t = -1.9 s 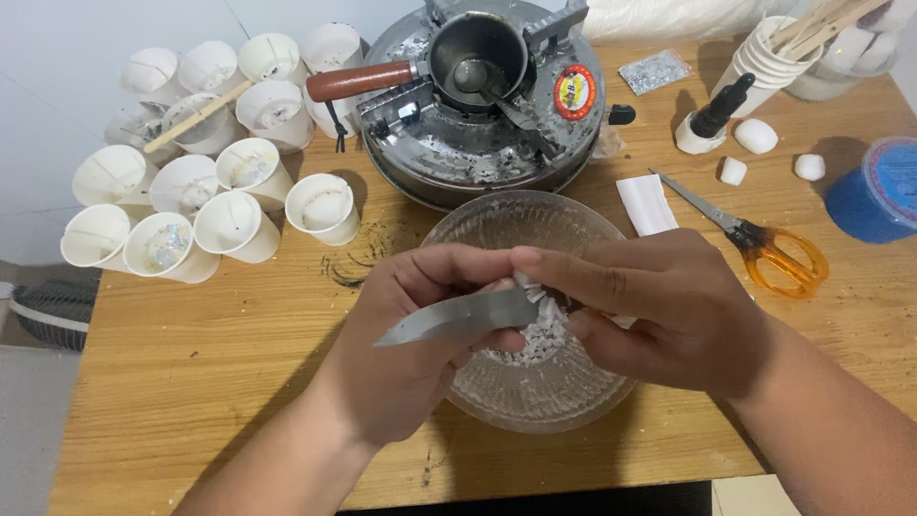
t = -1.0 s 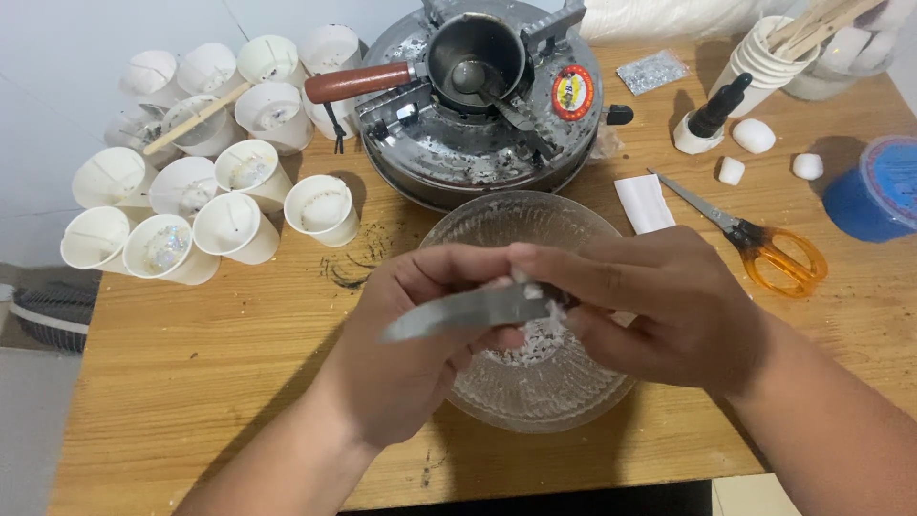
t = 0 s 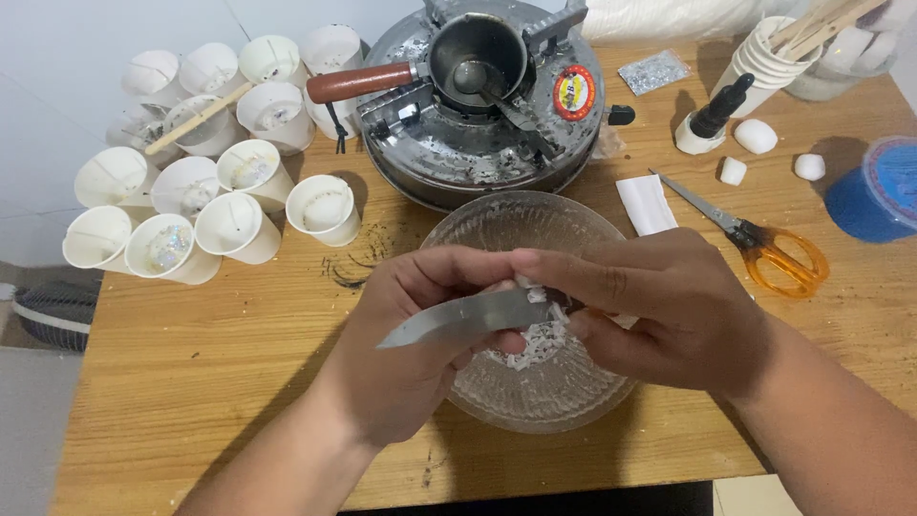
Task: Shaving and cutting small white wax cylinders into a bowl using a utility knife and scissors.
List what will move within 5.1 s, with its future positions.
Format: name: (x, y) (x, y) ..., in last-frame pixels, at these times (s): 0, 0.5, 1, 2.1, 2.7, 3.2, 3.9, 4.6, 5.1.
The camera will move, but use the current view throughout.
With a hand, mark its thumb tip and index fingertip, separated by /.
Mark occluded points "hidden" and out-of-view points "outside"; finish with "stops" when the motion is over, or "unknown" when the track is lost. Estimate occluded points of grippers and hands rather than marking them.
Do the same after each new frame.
left hand: (509, 313)/(526, 271) (514, 316)/(528, 283) (505, 288)/(520, 260) (512, 311)/(523, 273) (514, 306)/(521, 277) (506, 293)/(521, 269) (512, 316)/(524, 278) (517, 310)/(525, 271) (511, 297)/(526, 274)

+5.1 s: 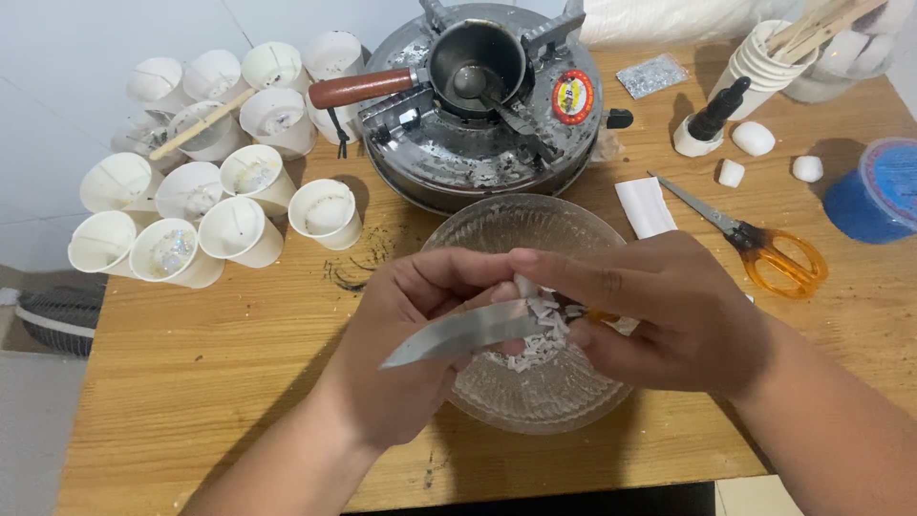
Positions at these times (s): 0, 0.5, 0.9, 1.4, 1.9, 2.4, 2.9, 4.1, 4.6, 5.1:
knife with yellow handle: (520, 320) (522, 327) (521, 326) (521, 322) (522, 315) (524, 302) (564, 222) (581, 213) (589, 297) (663, 323)
small white wax piece: (524, 285) (522, 289) (523, 289) (525, 289) (529, 290) (540, 291) (506, 262) hidden hidden hidden
left hand: (510, 298)/(525, 276) (508, 295)/(527, 264) (511, 293)/(526, 266) (515, 296)/(529, 270) (513, 327)/(526, 279) (521, 316)/(534, 282) (486, 268)/(511, 239) (465, 333)/(497, 291) (522, 323)/(620, 287) (518, 312)/(575, 262)
right hand: (571, 324)/(526, 262) (565, 331)/(523, 256) (568, 325)/(525, 260) (572, 319)/(527, 265) (573, 316)/(525, 268) (578, 311)/(534, 269) (591, 261)/(586, 162) (621, 280)/(654, 108) (653, 375)/(643, 170) (738, 380)/(682, 186)

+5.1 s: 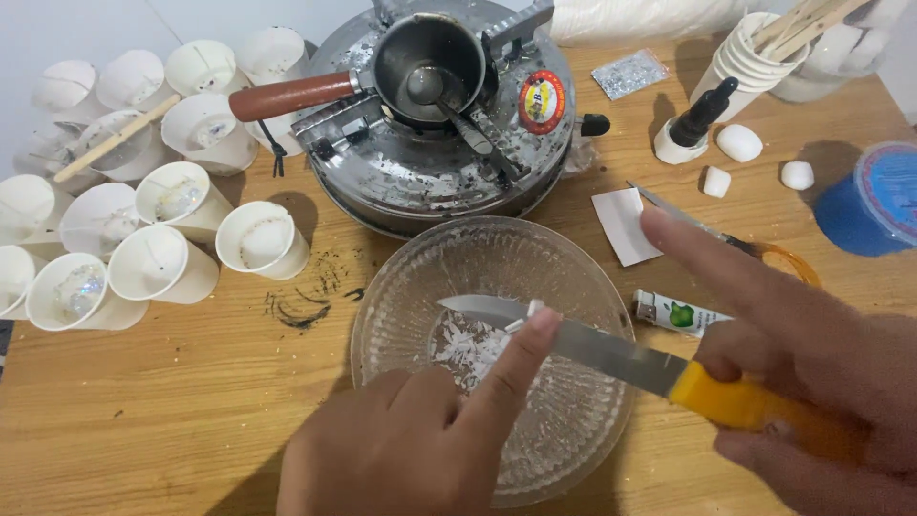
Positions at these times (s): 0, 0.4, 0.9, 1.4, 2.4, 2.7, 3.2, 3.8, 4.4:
knife with yellow handle: (645, 368) (722, 357) (559, 358) (615, 302) (710, 218) (704, 206) (607, 306) (508, 421) (504, 408)
small white wax piece: hidden hidden hidden hidden (429, 364) (459, 405) (461, 423) (437, 344) (457, 336)
left hand: (476, 367)/(539, 311) (461, 394)/(509, 306) (401, 398)/(493, 229) outside/(497, 314) (403, 401)/(455, 309) (460, 446)/(455, 386) (482, 434)/(449, 402) (405, 361)/(445, 261) (432, 348)/(462, 281)
right hand: (731, 435)/(663, 210) (819, 421)/(726, 225) (642, 428)/(562, 350) (699, 334)/(611, 319) (681, 264)/(631, 200) (685, 272)/(614, 193) (655, 381)/(549, 230) (556, 443)/(489, 327) (549, 433)/(484, 317)

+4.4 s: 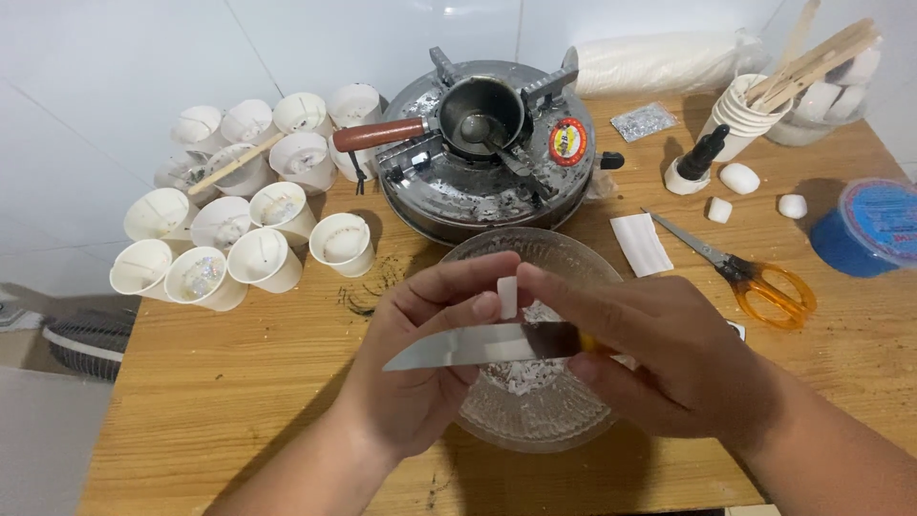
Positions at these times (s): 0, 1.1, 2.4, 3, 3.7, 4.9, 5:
knife with yellow handle: (542, 340) (538, 330) (542, 317) (543, 336) (544, 315) (540, 331) (539, 333)
left hand: (491, 301)/(511, 260) (508, 324)/(520, 281) (508, 317)/(524, 287) (505, 314)/(527, 278) (497, 302)/(522, 274) (504, 310)/(523, 271) (506, 320)/(522, 273)
right hand: (573, 361)/(530, 274) (580, 344)/(527, 279) (579, 338)/(531, 278) (581, 357)/(530, 276) (579, 342)/(528, 267) (574, 350)/(527, 273) (572, 354)/(525, 275)

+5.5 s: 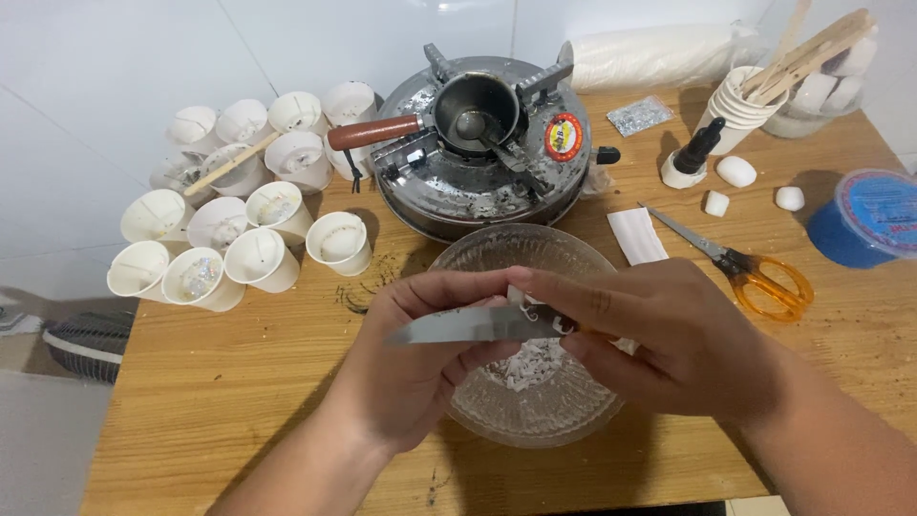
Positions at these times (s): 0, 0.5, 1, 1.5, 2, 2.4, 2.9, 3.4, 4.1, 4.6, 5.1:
left hand: (499, 310)/(513, 281) (515, 322)/(521, 275) (508, 322)/(516, 285) (501, 310)/(523, 283) (497, 315)/(511, 262) (501, 308)/(516, 272) (500, 311)/(523, 281) (503, 307)/(523, 272) (508, 321)/(519, 283) (503, 319)/(517, 286) (503, 311)/(519, 285)
right hand: (568, 337)/(519, 276) (570, 344)/(519, 277) (570, 338)/(522, 281) (569, 326)/(521, 273) (573, 344)/(526, 257) (564, 346)/(521, 271) (571, 333)/(525, 275) (564, 356)/(523, 269) (567, 345)/(516, 275) (570, 347)/(518, 280) (570, 358)/(518, 277)

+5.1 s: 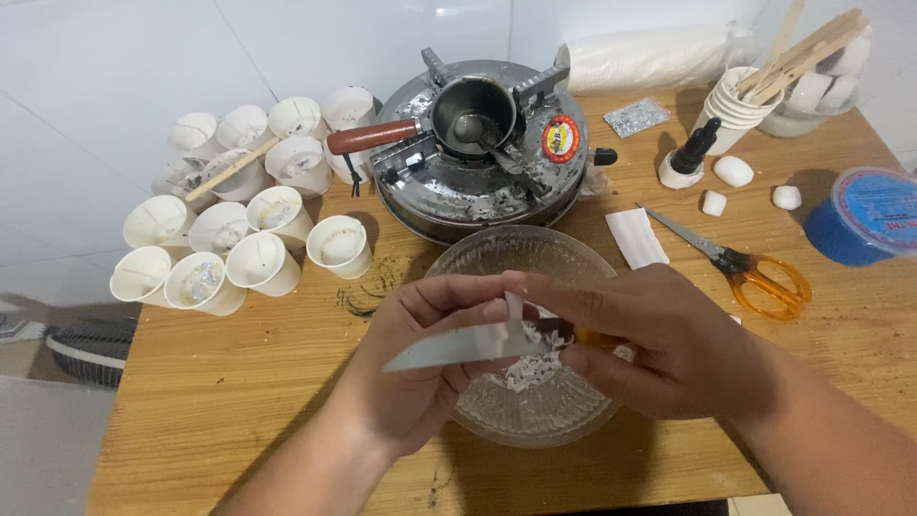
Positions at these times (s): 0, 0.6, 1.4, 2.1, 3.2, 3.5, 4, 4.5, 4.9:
knife with yellow handle: (534, 337) (533, 323) (534, 334) (537, 295) (535, 315) (555, 290) (569, 269) (574, 300) (619, 325)
left hand: (501, 312)/(517, 286) (504, 328)/(518, 288) (501, 314)/(519, 288) (503, 311)/(517, 301) (500, 306)/(516, 275) (486, 300)/(500, 263) (353, 269)/(393, 258) (520, 394)/(580, 334) (497, 348)/(518, 283)
right hand: (567, 357)/(515, 278) (568, 346)/(517, 282) (567, 353)/(516, 284) (573, 324)/(527, 257) (565, 341)/(520, 273) (585, 319)/(554, 215) (565, 319)/(566, 226) (620, 340)/(605, 239) (671, 380)/(678, 286)

